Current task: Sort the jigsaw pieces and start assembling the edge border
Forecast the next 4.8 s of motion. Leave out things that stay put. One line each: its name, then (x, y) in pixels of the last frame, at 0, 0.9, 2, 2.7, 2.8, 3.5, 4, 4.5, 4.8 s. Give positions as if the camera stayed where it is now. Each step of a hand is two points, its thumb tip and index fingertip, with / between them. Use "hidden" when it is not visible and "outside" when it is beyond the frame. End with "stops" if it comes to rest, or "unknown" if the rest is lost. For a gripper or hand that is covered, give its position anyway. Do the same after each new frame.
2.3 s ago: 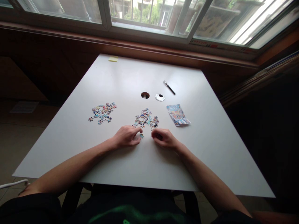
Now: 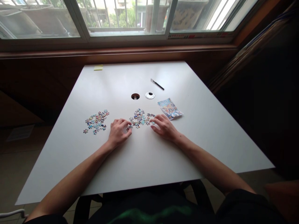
turquoise jigsaw piece: (129, 128) (140, 134) (141, 139) (139, 139) (139, 139) (138, 140) stops
left hand: (130, 129)/(131, 126) (134, 136)/(138, 136) (137, 141)/(139, 142) (137, 140)/(139, 141) (137, 140)/(139, 141) (135, 139)/(139, 139) (135, 140)/(139, 139) (126, 127)/(127, 129) (126, 127)/(127, 128)
right hand: (152, 127)/(150, 123) (148, 136)/(143, 140) stops

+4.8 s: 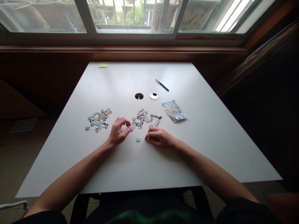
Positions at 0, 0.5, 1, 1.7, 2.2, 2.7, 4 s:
light blue jigsaw edge piece: hidden hidden hidden hidden hidden (148, 117) (149, 108)
left hand: (128, 127)/(129, 128) (138, 141)/(138, 140) (137, 142)/(138, 141) (138, 142)/(138, 141) (138, 142)/(138, 141) (133, 130)/(134, 131) (128, 124)/(129, 124)
right hand: (150, 139)/(146, 141) (150, 139)/(146, 140) (152, 127)/(148, 127) (153, 114)/(151, 115) (148, 116)/(149, 117) (147, 117)/(148, 117) (150, 110)/(149, 107)

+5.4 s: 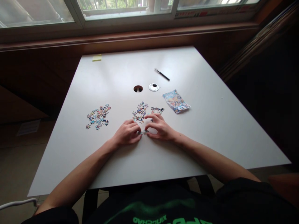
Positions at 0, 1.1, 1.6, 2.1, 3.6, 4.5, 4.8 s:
left hand: (140, 135)/(140, 133) (140, 134)/(141, 133) (140, 134)/(141, 133) (140, 134)/(141, 133) (140, 135)/(141, 133) (133, 124)/(132, 122) (133, 123)/(133, 123)
right hand: (148, 133)/(147, 131) (148, 133)/(146, 131) (148, 133)/(146, 131) (148, 133)/(146, 131) (149, 134)/(148, 132) (152, 126)/(151, 127) (153, 127)/(152, 127)

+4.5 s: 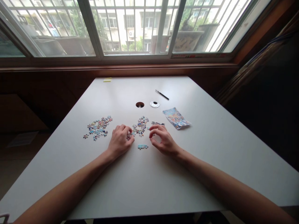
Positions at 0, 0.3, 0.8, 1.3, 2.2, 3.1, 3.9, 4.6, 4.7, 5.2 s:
blue patterned jigsaw piece: hidden hidden (135, 134) (134, 134) (136, 135) (143, 140) (145, 143) (148, 143) stops
left hand: (132, 136)/(132, 134) (132, 135)/(133, 135) (133, 134)/(134, 135) (133, 134)/(134, 134) (135, 136)/(136, 135) (140, 142)/(142, 142) (141, 146)/(143, 145) (141, 151)/(148, 150) stops
right hand: (152, 139)/(151, 139) (153, 139)/(152, 139) (153, 140)/(152, 140) (153, 140)/(152, 140) (154, 143)/(153, 144) (153, 148)/(147, 144) (151, 147)/(147, 144) (151, 144)/(151, 144) stops

